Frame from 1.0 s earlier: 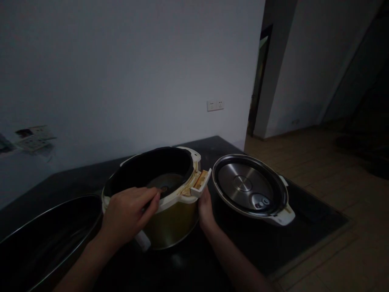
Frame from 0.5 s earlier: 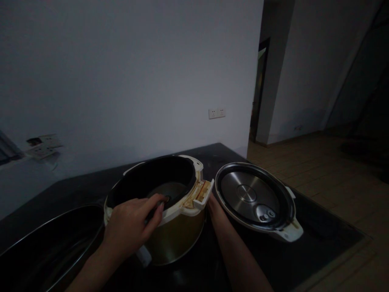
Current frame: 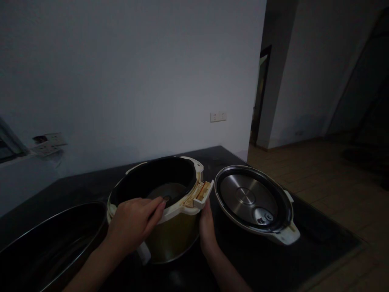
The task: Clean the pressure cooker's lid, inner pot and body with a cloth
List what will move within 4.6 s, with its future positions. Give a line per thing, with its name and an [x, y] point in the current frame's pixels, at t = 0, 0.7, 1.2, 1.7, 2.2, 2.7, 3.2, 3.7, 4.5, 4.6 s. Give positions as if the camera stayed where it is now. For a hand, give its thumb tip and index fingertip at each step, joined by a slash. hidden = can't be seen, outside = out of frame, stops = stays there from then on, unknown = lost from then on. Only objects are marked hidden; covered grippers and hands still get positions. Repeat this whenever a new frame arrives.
gold and white pressure cooker body: [162, 214] [163, 203] [158, 209] [158, 205] [165, 203] [165, 201] [166, 202] [164, 201] [169, 194] [169, 194]
black cloth with white edge: hidden hidden hidden hidden [184, 182] [187, 171] [196, 216] [184, 207] [184, 252] [189, 249]
left hand: [163, 203]/[161, 209] [177, 194]/[171, 205] [195, 179]/[191, 187] [194, 175]/[194, 164] [150, 185]/[155, 196] [148, 185]/[153, 196] [148, 186]/[154, 197] [147, 186]/[155, 196] [144, 183]/[151, 170] [149, 214]/[159, 204]

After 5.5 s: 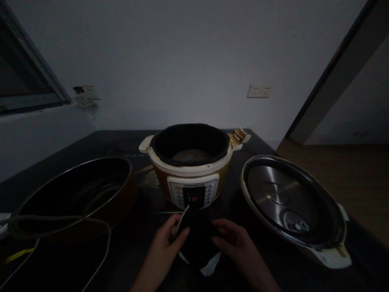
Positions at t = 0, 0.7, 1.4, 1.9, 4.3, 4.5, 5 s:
orange inner pot with black interior: [78, 199] [78, 199] [78, 199] [78, 199] [182, 84] [190, 106] [193, 127]
black cloth with white edge: [199, 239] [199, 252] [184, 252] stops
left hand: [191, 228]/[190, 225] [189, 251]/[198, 231] [180, 246]/[194, 230] [68, 233]/[55, 217] [128, 60]/[125, 50] [145, 76]/[144, 76] [157, 110]/[156, 109]
right hand: [212, 239]/[209, 225] [213, 245]/[203, 231] unknown

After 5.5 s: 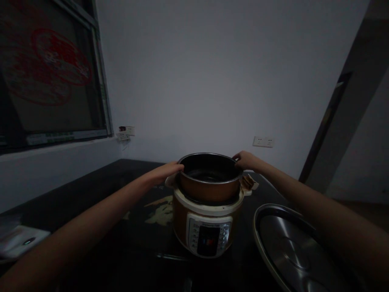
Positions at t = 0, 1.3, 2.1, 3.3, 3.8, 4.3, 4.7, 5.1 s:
pressure cooker lid: [301, 251] [301, 251] [301, 251] [301, 251] [350, 261] [358, 260] [353, 262] [363, 270]
orange inner pot with black interior: [210, 175] [209, 184] [207, 182] [196, 182] stops
left hand: [185, 171]/[185, 174] [184, 181]/[182, 168] [190, 173]/[192, 163] outside outside outside outside outside
right hand: [230, 165]/[231, 164] [227, 180]/[229, 177] [222, 179]/[225, 174] unknown

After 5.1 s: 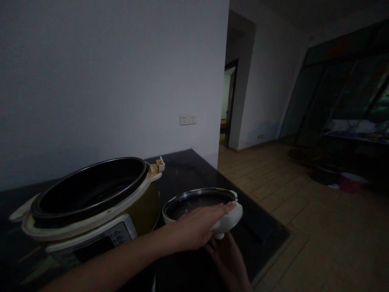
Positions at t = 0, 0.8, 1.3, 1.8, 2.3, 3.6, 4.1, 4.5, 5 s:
pressure cooker lid: [201, 208] [195, 169] [141, 165] [156, 203] [129, 237] [85, 161] [122, 151] [124, 170] [123, 180]
left hand: [208, 229]/[234, 206] [152, 199]/[146, 133] [57, 249]/outside unknown
right hand: [222, 230]/[219, 223] [237, 197]/[235, 178] unknown

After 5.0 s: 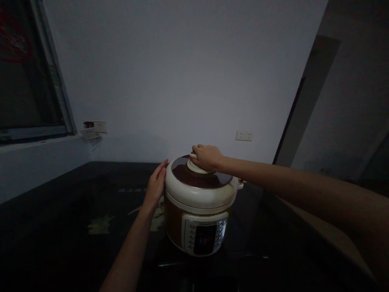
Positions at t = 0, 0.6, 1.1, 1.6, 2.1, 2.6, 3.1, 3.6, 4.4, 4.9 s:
left hand: [166, 167]/[167, 161] [166, 167]/[168, 161] [168, 168]/[170, 163] [161, 168]/[163, 164] [162, 169]/[168, 168] stops
right hand: [189, 158]/[194, 153] [191, 158]/[196, 154] [190, 160]/[194, 154] [186, 164]/[194, 156] [188, 161]/[194, 156] [189, 162]/[194, 157] [189, 164]/[190, 158] [191, 166]/[189, 158] [267, 178]/[269, 172] [237, 174]/[234, 171]

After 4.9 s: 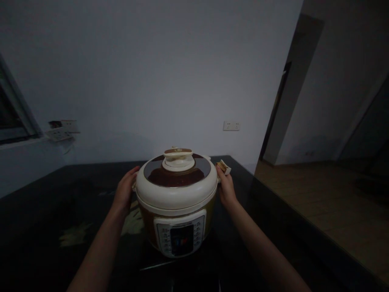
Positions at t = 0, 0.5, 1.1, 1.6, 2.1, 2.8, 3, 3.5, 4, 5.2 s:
gold and white pressure cooker body: [177, 219] [178, 219] [203, 217] [228, 209] [227, 206] [229, 205] [232, 204] stops
pressure cooker lid: [177, 177] [177, 176] [202, 175] [229, 171] [227, 170] [229, 169] stops
black cloth with white edge: [194, 291] [194, 291] [194, 291] [194, 291] [194, 291] [194, 291] [194, 291] [194, 291] outside [253, 273]
right hand: [217, 167]/[216, 164] [218, 165]/[216, 164] [240, 166]/[237, 165] unknown

